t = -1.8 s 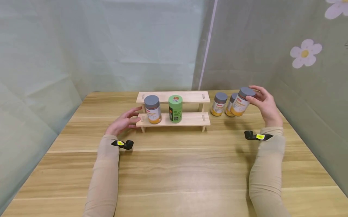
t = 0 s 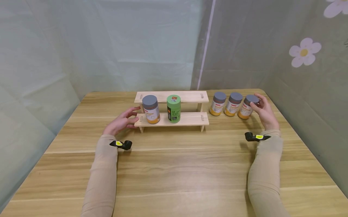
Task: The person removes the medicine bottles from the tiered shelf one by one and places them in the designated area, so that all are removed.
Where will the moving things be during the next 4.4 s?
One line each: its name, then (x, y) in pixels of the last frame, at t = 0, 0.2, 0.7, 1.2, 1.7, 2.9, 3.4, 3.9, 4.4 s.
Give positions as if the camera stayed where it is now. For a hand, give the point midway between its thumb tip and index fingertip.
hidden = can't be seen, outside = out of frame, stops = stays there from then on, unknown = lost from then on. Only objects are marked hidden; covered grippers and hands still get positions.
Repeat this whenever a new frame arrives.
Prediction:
right hand: (247, 98) (247, 98) (249, 98) (251, 96) (250, 95) (251, 93) (246, 87) (236, 86) (216, 89)

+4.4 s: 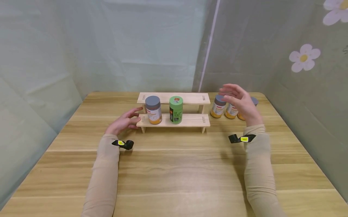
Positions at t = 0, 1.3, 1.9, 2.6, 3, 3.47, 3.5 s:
green bottle with black label: (176, 110) (176, 110) (176, 110) (177, 110) (179, 110) (195, 104) (196, 103)
right hand: (217, 91) (188, 99) (177, 105) (171, 108) (174, 107) (190, 102) (192, 101)

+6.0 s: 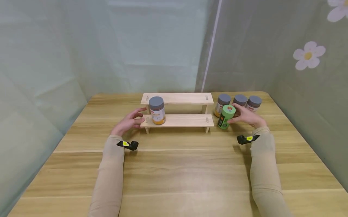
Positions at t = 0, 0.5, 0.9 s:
right hand: (221, 115) (223, 112) (224, 107)

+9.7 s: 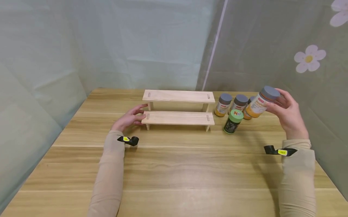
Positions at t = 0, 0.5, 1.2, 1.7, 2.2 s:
white and orange bottle with gray cap: (263, 102) (264, 105) (255, 114) (251, 118) (250, 119)
right hand: (264, 97) (266, 101) (255, 111) (251, 114) (249, 115)

